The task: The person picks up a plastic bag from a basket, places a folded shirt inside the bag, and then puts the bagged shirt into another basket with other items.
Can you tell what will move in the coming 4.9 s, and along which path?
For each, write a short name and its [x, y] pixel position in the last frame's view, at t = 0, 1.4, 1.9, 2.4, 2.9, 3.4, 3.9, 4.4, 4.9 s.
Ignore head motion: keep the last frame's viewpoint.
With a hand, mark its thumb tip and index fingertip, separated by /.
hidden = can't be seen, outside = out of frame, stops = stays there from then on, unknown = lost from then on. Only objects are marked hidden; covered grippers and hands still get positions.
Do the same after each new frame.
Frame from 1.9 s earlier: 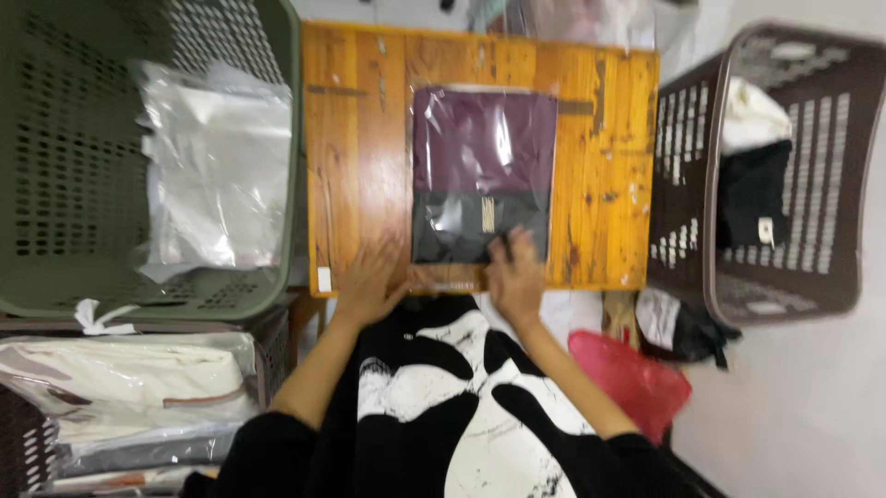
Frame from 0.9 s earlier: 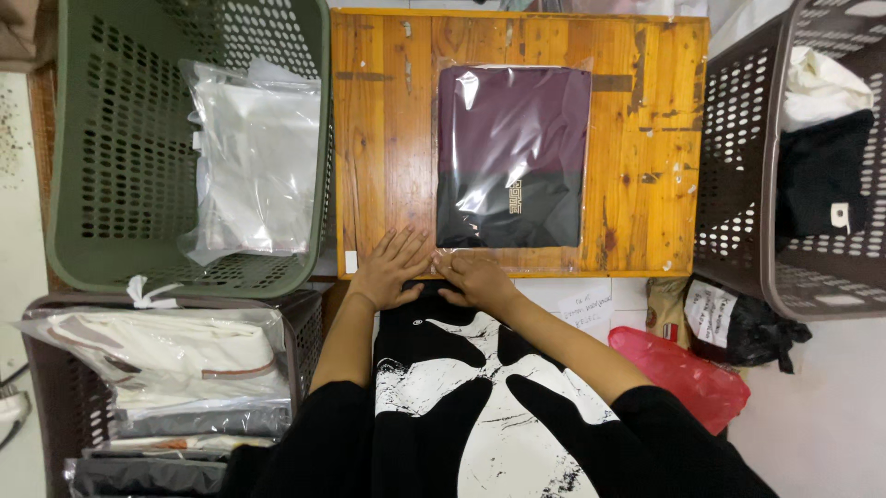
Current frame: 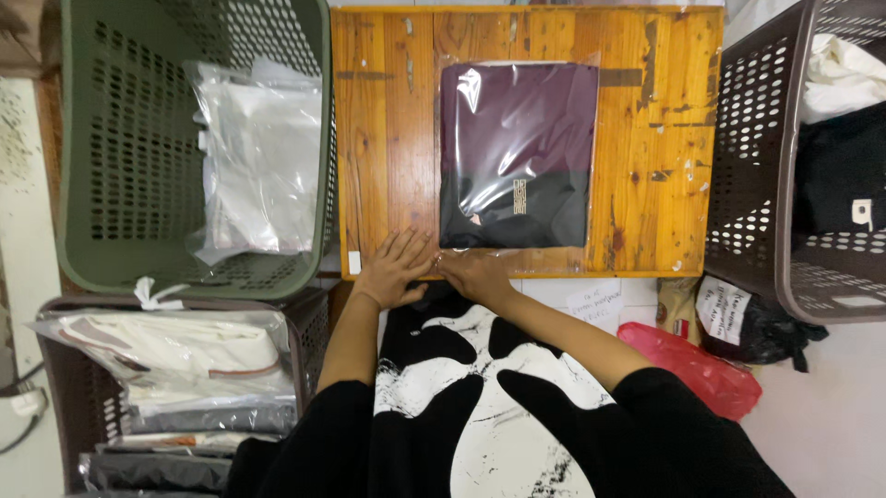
left hand: [428, 286]/[435, 260] [434, 276]/[442, 246] [422, 257]/[434, 253] [437, 269]/[437, 252] [442, 253]/[435, 252] [429, 245]/[426, 242] [433, 252]/[432, 245] [431, 239]/[430, 235] [425, 232]/[421, 234]
right hand: [438, 273]/[438, 269] [609, 266]/[597, 258] [587, 259]/[582, 259] [586, 258]/[588, 254] [584, 250]/[588, 245] [598, 256]/[600, 248] [573, 263]/[573, 262] [583, 249]/[584, 247] [575, 247]/[577, 243]

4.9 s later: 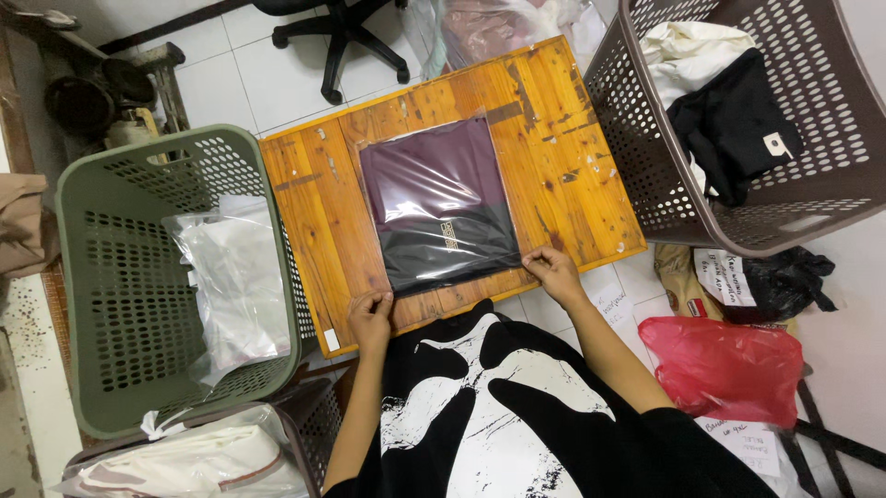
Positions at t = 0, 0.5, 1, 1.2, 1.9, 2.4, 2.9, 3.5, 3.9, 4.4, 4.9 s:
left hand: [390, 294]/[387, 296] [391, 293]/[390, 301] [393, 295]/[387, 300] [395, 301]/[377, 295] [446, 268]/[436, 238] [447, 263]/[430, 233] [456, 268]/[430, 229] [445, 272]/[429, 237] [448, 245]/[427, 206] stops
right hand: [524, 262]/[524, 258] [524, 263]/[527, 260] [525, 259]/[530, 263] [527, 255]/[534, 252] [464, 263]/[456, 229] [461, 260]/[463, 219] [464, 261]/[463, 220] [464, 267]/[464, 226] [460, 238]/[453, 206] [456, 239]/[450, 201] [457, 239]/[449, 199]

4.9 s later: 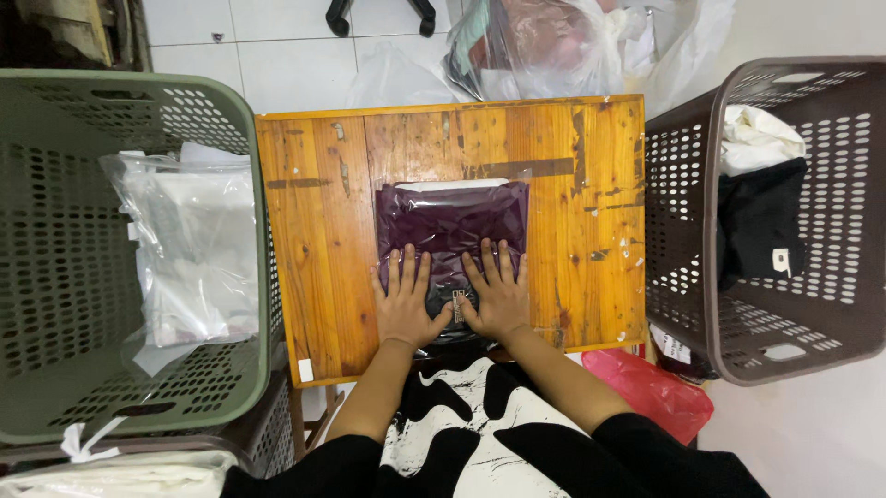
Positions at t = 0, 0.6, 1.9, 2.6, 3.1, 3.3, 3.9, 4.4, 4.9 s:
purple and black folded shirt in clear plastic bag: [453, 261] [446, 265] [453, 257] [453, 259] [453, 271] [450, 272] [443, 275] [432, 299] [429, 305]
left hand: [450, 306]/[428, 254] [443, 274]/[416, 244] [456, 244]/[447, 199] [458, 245]/[446, 198] [443, 253]/[428, 197] [416, 275]/[407, 236] [408, 324]/[399, 289] [392, 371]/[393, 347] [351, 294]/[328, 261]
right hand: [459, 298]/[463, 254] [480, 271]/[496, 233] [457, 251]/[453, 209] [462, 223]/[464, 185] [472, 243]/[473, 201] [473, 307]/[473, 268] [481, 318]/[472, 290] [474, 366]/[452, 346] [496, 375]/[464, 341]

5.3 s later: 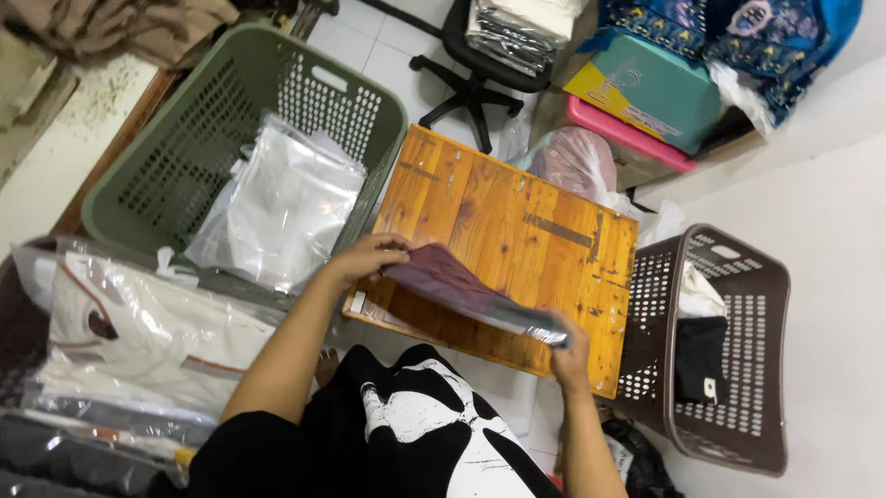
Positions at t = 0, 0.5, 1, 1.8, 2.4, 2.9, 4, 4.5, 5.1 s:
purple and black folded shirt in clear plastic bag: [473, 295] [463, 291] [462, 280] [281, 297] [140, 318] [174, 315] [123, 318] [123, 321] [133, 319]
left hand: [406, 259]/[409, 249] [421, 276]/[404, 235] [416, 270]/[400, 235] [195, 341]/[161, 304] [26, 320]/outside [75, 309]/[46, 293] [105, 289]/[47, 266] [115, 289]/[61, 266] [122, 286]/[70, 264]
right hand: [544, 338]/[538, 309] [527, 281]/[524, 290] [509, 300]/[525, 305] [375, 306]/[376, 281] [237, 365]/[241, 352] [251, 360]/[258, 352] [182, 406]/[134, 377] [180, 398]/[134, 373] [188, 394]/[142, 369]

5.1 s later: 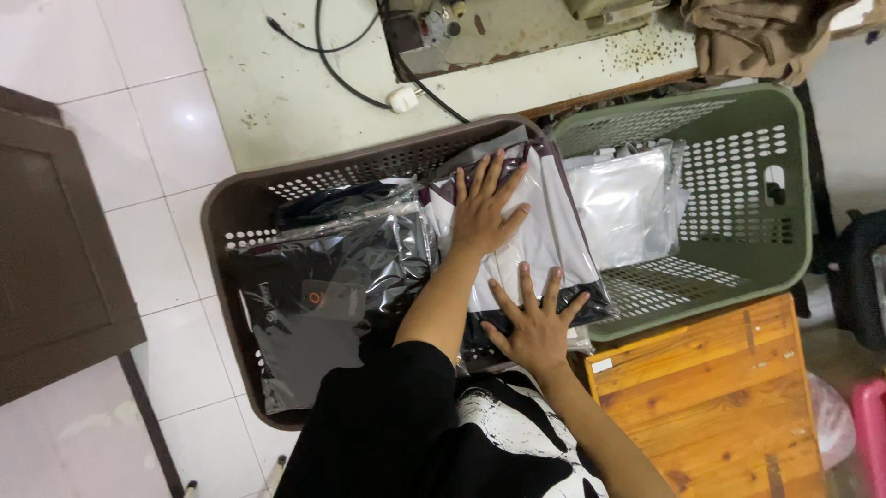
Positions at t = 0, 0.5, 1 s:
left hand: [526, 210]/[524, 166] [525, 208]/[523, 167] [480, 193]/[455, 163]
right hand: [487, 324]/[489, 282] [487, 323]/[490, 280] [475, 337]/[472, 298]

